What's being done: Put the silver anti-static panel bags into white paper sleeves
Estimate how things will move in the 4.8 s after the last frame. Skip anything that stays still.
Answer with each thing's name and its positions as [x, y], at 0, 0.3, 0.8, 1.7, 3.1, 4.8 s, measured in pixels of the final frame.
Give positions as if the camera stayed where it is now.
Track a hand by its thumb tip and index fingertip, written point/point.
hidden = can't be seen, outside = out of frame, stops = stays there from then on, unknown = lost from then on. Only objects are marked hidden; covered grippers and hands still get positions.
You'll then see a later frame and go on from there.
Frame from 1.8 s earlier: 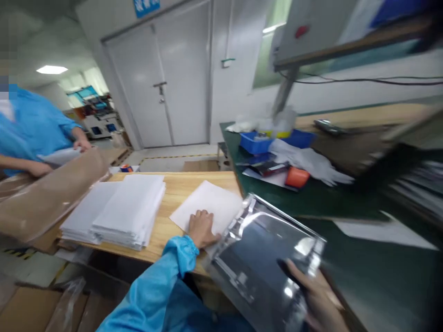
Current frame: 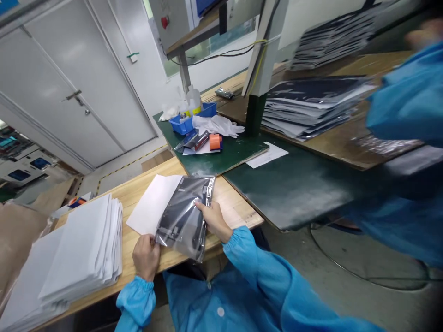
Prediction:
silver anti-static panel bag: [184, 217] [187, 215] [184, 222] [197, 232] [221, 310] hidden
white paper sleeve: [154, 205] [156, 206] [148, 202] [156, 240] [193, 259] [191, 255]
left hand: [152, 239]/[155, 241] [154, 239]/[156, 246] [168, 224]/[164, 223] [168, 189]/[165, 187] [179, 290]/[177, 285] [141, 291]/[140, 294]
right hand: [194, 202]/[197, 203] [195, 201]/[199, 204] [186, 209]/[185, 212] [201, 223]/[200, 220] [259, 256]/[246, 263] [226, 228]/[246, 257]

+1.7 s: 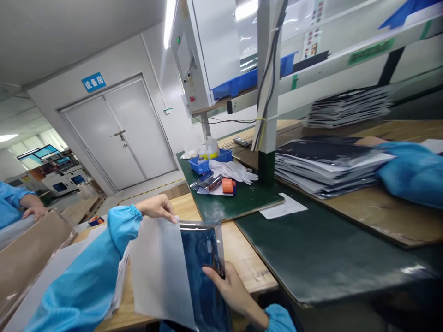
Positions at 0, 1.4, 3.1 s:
silver anti-static panel bag: [201, 275] outside hidden
white paper sleeve: [161, 269] [194, 309] [190, 296]
left hand: [178, 224]/[176, 221] outside [137, 323]/[135, 328]
right hand: [204, 265]/[206, 263] [268, 327]/outside [224, 274]/[243, 314]

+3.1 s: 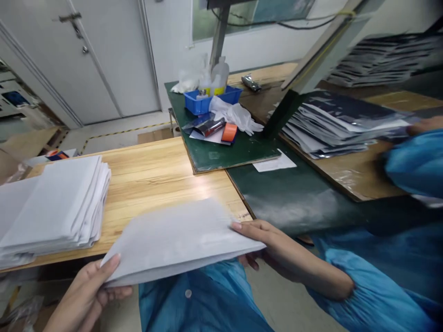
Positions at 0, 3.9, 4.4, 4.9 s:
white paper sleeve: [181, 242] hidden [31, 204] [31, 204]
stack of silver bags and white sleeves: [339, 125] outside [260, 179] [165, 171]
silver anti-static panel bag: hidden outside [243, 168] [168, 164]
left hand: [118, 266]/[115, 267] [389, 143]/[342, 137] [219, 180]/[203, 166] [141, 168]/[138, 170]

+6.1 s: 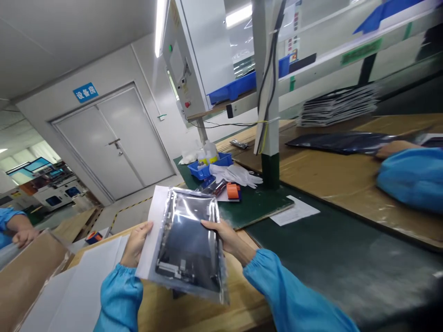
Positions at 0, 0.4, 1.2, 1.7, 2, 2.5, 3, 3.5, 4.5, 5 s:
silver anti-static panel bag: [190, 244] [240, 273] outside [231, 301] [231, 280] [232, 270] [225, 298] [236, 309] outside outside
white paper sleeve: [154, 235] [161, 221] [193, 213] [193, 223] [192, 226] [193, 231] [183, 244] [194, 248] [210, 325] outside
left hand: [157, 222]/[157, 225] [152, 209]/[146, 212] [197, 229]/[198, 230] [171, 253]/[173, 252] [171, 267]/[173, 271] [187, 285]/[184, 293] [166, 275]/[167, 271] [167, 283]/[168, 281] outside outside
right hand: [201, 223]/[201, 220] [250, 247]/[247, 246] [273, 304]/[264, 287] [249, 268]/[249, 259] [245, 260]/[250, 256] [240, 255]/[247, 253] [236, 282]/[238, 271] [247, 298]/[248, 287] [280, 310]/outside outside

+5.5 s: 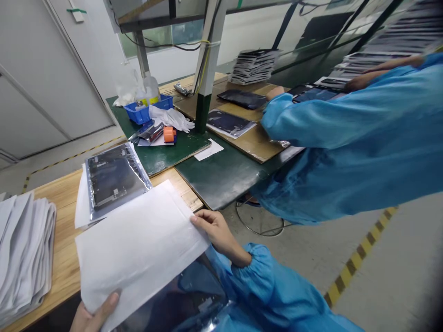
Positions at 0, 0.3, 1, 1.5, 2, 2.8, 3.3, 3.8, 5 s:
silver anti-static panel bag: [176, 300] [176, 304] [145, 232] [151, 222] [156, 209] [159, 197] [160, 188] [137, 158] [179, 178]
white paper sleeve: [140, 251] [145, 253] [102, 197] [76, 222] [134, 171] [94, 176] [126, 151] [27, 109] [122, 211]
left hand: [120, 289]/[114, 269] [119, 289]/[116, 274] [110, 222]/[67, 209] [140, 180]/[141, 185] [98, 227]/[101, 232] [150, 166]/[156, 163] [125, 196]/[127, 190] [100, 108]/[103, 90] [72, 218]/[65, 201]
right hand: [191, 217]/[193, 224] [197, 212]/[193, 220] [159, 215]/[164, 210] [145, 228]/[148, 222] [169, 192]/[173, 187] unknown

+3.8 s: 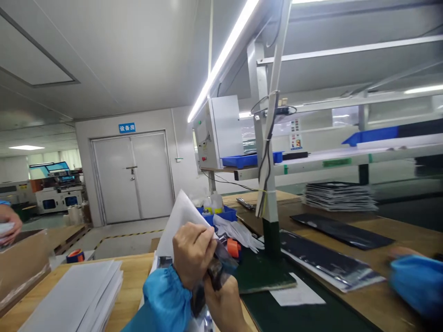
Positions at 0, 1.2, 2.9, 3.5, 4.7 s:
silver anti-static panel bag: [218, 267] [254, 309] outside outside hidden
white paper sleeve: [181, 226] [195, 315] outside [189, 288] [164, 284]
left hand: [213, 239]/[217, 233] [166, 295]/[159, 276] outside outside [183, 314]/[182, 289]
right hand: [200, 268]/[197, 278] [234, 297]/[237, 290] outside [194, 320]/[198, 327] unknown

